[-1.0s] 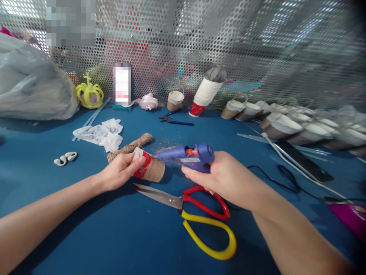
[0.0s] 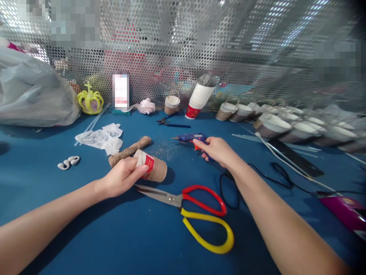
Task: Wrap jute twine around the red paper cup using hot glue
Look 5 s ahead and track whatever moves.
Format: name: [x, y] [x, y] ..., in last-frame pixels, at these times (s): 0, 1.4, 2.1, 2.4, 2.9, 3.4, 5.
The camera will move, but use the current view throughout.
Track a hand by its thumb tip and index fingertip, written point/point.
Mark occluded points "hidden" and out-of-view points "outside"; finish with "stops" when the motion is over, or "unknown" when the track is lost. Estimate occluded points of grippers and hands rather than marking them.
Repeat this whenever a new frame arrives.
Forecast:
red paper cup wrapped in twine: [151, 167] [151, 179] [148, 178] [147, 176] [147, 177] [147, 178] [150, 180]
blue hot glue gun: [194, 140] [198, 149] stops
left hand: [148, 165]/[143, 177] [154, 158]/[156, 172] [148, 155]/[155, 165] [146, 153]/[153, 164] [148, 154]/[154, 166] [148, 155]/[155, 165] [152, 163]/[155, 174]
right hand: [192, 141]/[199, 150] [166, 142]/[157, 133] [160, 162]/[150, 150] [168, 124]/[150, 134] [168, 126]/[155, 131] [158, 150]/[152, 143] [146, 154]/[149, 155]

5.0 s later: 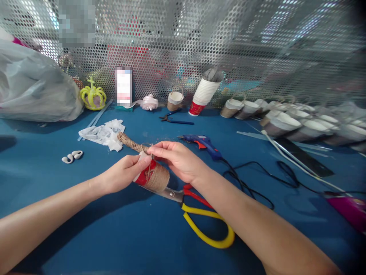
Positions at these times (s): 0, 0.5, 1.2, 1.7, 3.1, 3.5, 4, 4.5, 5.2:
red paper cup wrapped in twine: [152, 174] [148, 167] [151, 170] [152, 171] [145, 158] [144, 155] [144, 155] [145, 155] [151, 156]
left hand: [154, 157]/[157, 169] [146, 148]/[154, 155] [150, 150]/[156, 159] [152, 151]/[159, 162] [140, 141]/[148, 150] [137, 138]/[147, 145] [138, 140]/[150, 146] [139, 140]/[150, 147] [146, 148]/[156, 152]
right hand: [148, 149]/[151, 150] [155, 143]/[158, 146] [154, 142]/[159, 146] [153, 144]/[157, 148] [154, 138]/[153, 146] [145, 160]/[149, 140] [146, 160]/[148, 141] [146, 159]/[148, 141] [154, 152]/[152, 142]

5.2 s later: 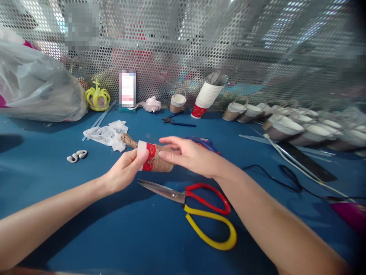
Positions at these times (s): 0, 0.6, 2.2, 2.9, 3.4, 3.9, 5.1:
red paper cup wrapped in twine: [155, 157] [152, 170] [150, 165] [148, 163] [149, 162] hidden [150, 167]
blue hot glue gun: [204, 143] [204, 143] [202, 143] [182, 171] [181, 176] [182, 174] [188, 168]
left hand: [151, 149]/[160, 153] [157, 157]/[154, 166] [150, 154]/[145, 162] [149, 150]/[142, 161] [149, 151]/[141, 161] unknown
right hand: [159, 154]/[156, 143] [155, 186]/[155, 161] [196, 156]/[201, 160] [180, 179]/[186, 184] [182, 182]/[185, 185] [184, 182]/[186, 186] [185, 177]/[191, 182]

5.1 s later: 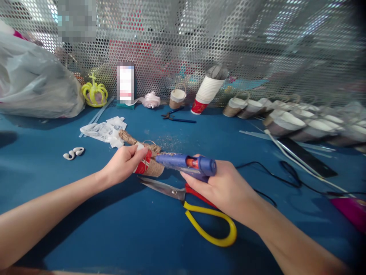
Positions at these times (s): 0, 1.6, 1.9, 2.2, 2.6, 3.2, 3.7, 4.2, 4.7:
blue hot glue gun: [188, 163] [193, 159] [193, 160] [193, 161] [193, 163] [189, 168] [189, 166] [182, 178] [189, 168]
right hand: [184, 173]/[190, 177] [185, 168]/[194, 178] [186, 170]/[193, 179] [187, 170]/[192, 179] [186, 171]/[192, 180] [186, 176]/[193, 184] [185, 176]/[191, 181] [186, 185]/[190, 190] [185, 178]/[193, 183]

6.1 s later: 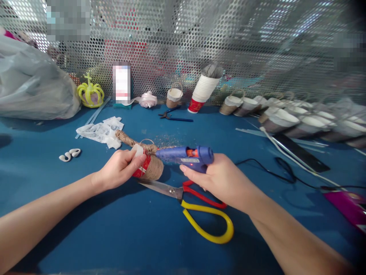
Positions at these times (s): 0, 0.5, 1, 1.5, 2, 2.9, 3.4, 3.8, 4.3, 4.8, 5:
red paper cup wrapped in twine: [148, 165] [147, 166] [148, 164] [150, 164] [153, 166] [151, 170] [151, 170] [156, 174] [158, 175] stops
blue hot glue gun: [189, 156] [189, 161] [203, 128] [196, 136] [196, 139] stops
roll of jute twine: [133, 143] [133, 143] [133, 143] [133, 143] [127, 142] [130, 144] [130, 144] [120, 138] stops
left hand: [144, 157]/[132, 168] [144, 155]/[134, 167] [143, 154]/[137, 166] [145, 158]/[135, 169] [148, 162]/[135, 175] [151, 150]/[150, 163] [152, 153]/[149, 165] [153, 159]/[150, 173] [155, 162]/[151, 174] [155, 164]/[153, 176] [154, 167]/[150, 179]
right hand: [183, 167]/[198, 177] [183, 170]/[189, 179] [200, 135]/[201, 144] [192, 134]/[196, 139] [144, 142]/[145, 147] [160, 133]/[165, 141] [160, 133]/[165, 142] [156, 137]/[162, 144] [155, 140]/[161, 148] [153, 144]/[159, 152] [153, 145]/[159, 153]

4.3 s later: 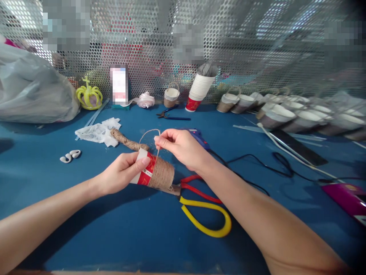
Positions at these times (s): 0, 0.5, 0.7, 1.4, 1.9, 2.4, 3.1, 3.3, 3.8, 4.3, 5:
red paper cup wrapped in twine: [155, 171] [155, 171] [156, 172] [156, 173] [152, 161] [142, 152] [146, 152] [148, 152] [145, 158] [142, 159] [140, 161]
blue hot glue gun: [196, 137] [196, 137] [196, 137] [196, 137] [196, 137] [196, 137] [196, 137] [196, 137] [196, 137] [190, 134] [187, 141]
left hand: [152, 159]/[149, 172] [151, 161]/[150, 172] [150, 163]/[147, 176] [150, 165]/[148, 177] [143, 147]/[149, 156] [136, 136]/[143, 144] [139, 147]/[147, 148] [138, 142]/[149, 147] [143, 144]/[146, 151] [140, 144]/[139, 156] [139, 144]/[126, 158]
right hand: [152, 138]/[157, 146] [150, 142]/[156, 150] [150, 143]/[156, 151] [148, 148]/[156, 154] [153, 134]/[153, 146] [142, 161]/[143, 138] [149, 152]/[148, 140] [150, 162]/[151, 144] [153, 166]/[155, 145] [196, 145]/[196, 144] [180, 155]/[181, 158]

